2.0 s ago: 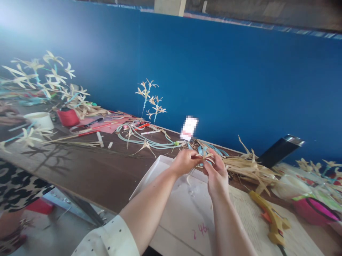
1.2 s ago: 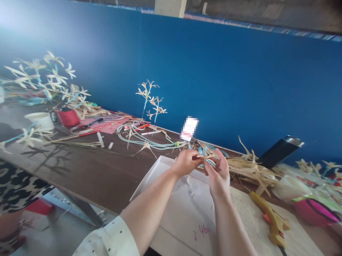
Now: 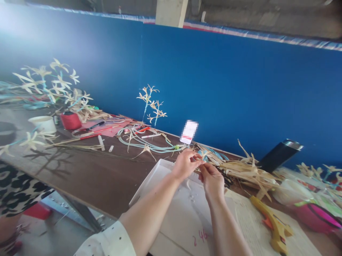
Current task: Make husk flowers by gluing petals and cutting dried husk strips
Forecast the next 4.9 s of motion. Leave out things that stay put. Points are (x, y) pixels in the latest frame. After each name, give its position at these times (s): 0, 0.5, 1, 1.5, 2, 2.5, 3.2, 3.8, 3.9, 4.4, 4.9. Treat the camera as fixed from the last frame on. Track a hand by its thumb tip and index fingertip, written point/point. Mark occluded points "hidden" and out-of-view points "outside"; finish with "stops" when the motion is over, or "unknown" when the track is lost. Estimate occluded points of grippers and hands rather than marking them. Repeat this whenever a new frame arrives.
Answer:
left hand: (206, 162)/(202, 158) (205, 160)/(199, 150) (205, 159)/(204, 158) stops

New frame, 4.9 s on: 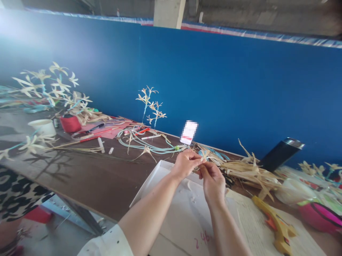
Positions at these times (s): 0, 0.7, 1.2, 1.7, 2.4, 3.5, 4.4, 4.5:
small husk flower: (205, 156) (207, 160) (208, 164) (208, 165) (208, 164) (208, 164) (204, 159) (203, 159)
left hand: (205, 159)/(205, 160) (203, 161)/(204, 161) (204, 166)/(207, 166) (204, 167)/(207, 168) (204, 167)/(206, 167) (205, 167)/(205, 167) (205, 162)/(205, 162) (205, 162)/(204, 161)
right hand: (202, 164)/(201, 162) (219, 161)/(216, 159) (212, 162)/(213, 163) (212, 162)/(213, 164) (212, 163)/(213, 164) (213, 163)/(215, 165) (204, 165)/(205, 161) (200, 166)/(200, 163)

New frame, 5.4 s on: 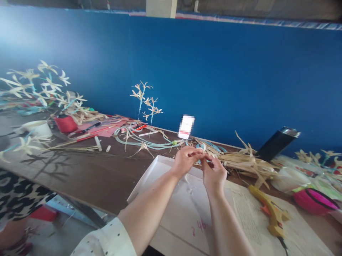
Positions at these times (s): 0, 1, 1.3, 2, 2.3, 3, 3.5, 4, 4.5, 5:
small husk flower: (207, 155) (187, 141) (189, 141) (191, 142) (199, 151) (199, 153) (201, 155) (199, 154) (197, 153) (203, 155)
small pale husk strip: (186, 178) (186, 178) (186, 176) (197, 158) (201, 157) (203, 157) hidden hidden hidden hidden
left hand: (204, 154)/(203, 151) (186, 141)/(186, 141) (187, 142)/(187, 142) (191, 144)/(191, 144) (200, 153)/(199, 151) (200, 154)/(198, 154) (199, 157)/(198, 156) (198, 156)/(196, 155) (196, 154)/(194, 153) (200, 156)/(199, 153)
right hand: (203, 156)/(203, 156) (192, 171)/(187, 168) (190, 175)/(185, 174) (199, 156)/(201, 158) (203, 157)/(205, 159) (204, 158)/(205, 157) (206, 156)/(202, 156) (199, 158)/(197, 161) (196, 161)/(197, 161) (208, 156)/(209, 156)

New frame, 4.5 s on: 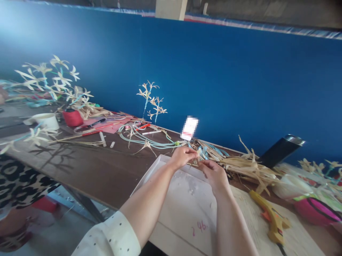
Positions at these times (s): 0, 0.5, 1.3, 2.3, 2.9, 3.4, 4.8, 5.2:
small husk flower: (200, 154) (206, 157) stops
yellow hot glue gun: (271, 216) (271, 216) (271, 216) (271, 216) (271, 216) (271, 216) hidden (308, 215)
left hand: (199, 156)/(197, 155) (203, 158)/(202, 155) (205, 160)/(204, 157) (206, 161)/(205, 158) stops
right hand: (198, 162)/(199, 162) (211, 159)/(212, 159) (214, 159)/(214, 159) (212, 160)/(214, 160) stops

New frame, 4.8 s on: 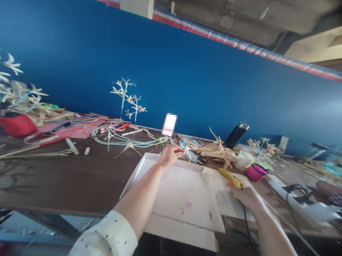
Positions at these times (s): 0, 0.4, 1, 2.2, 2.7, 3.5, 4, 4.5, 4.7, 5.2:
yellow hot glue gun: hidden (251, 174) (229, 169) (217, 166) stops

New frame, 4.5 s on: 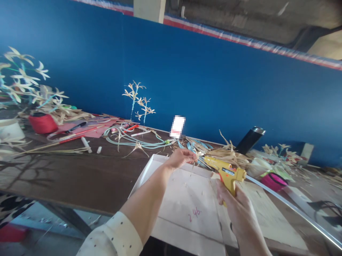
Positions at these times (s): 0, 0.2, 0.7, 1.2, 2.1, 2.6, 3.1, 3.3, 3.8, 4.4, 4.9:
small husk flower: (198, 156) (198, 156) (198, 156) (198, 156) (198, 156) (199, 155) (198, 155) (198, 156) (198, 154) (191, 148) (193, 151)
yellow hot glue gun: (228, 173) (228, 173) (227, 174) (227, 173) (226, 174) (233, 175) (273, 193) (258, 192) (251, 195) stops
left hand: (198, 159)/(197, 158) (198, 159)/(197, 158) (199, 159)/(197, 159) (199, 159)/(197, 159) (199, 159)/(197, 159) (199, 159)/(197, 159) (198, 158)/(196, 159) (198, 158)/(196, 159) (197, 157)/(196, 157) (192, 149)/(190, 150) (194, 153)/(192, 154)
right hand: (218, 182)/(220, 192) (218, 182)/(220, 192) (218, 182)/(220, 193) (217, 181)/(219, 192) (215, 182)/(219, 196) (223, 184)/(222, 189) (258, 196)/(264, 198) (251, 195)/(255, 197) (254, 195)/(262, 198) (197, 146)/(195, 146) (196, 150)/(196, 150)

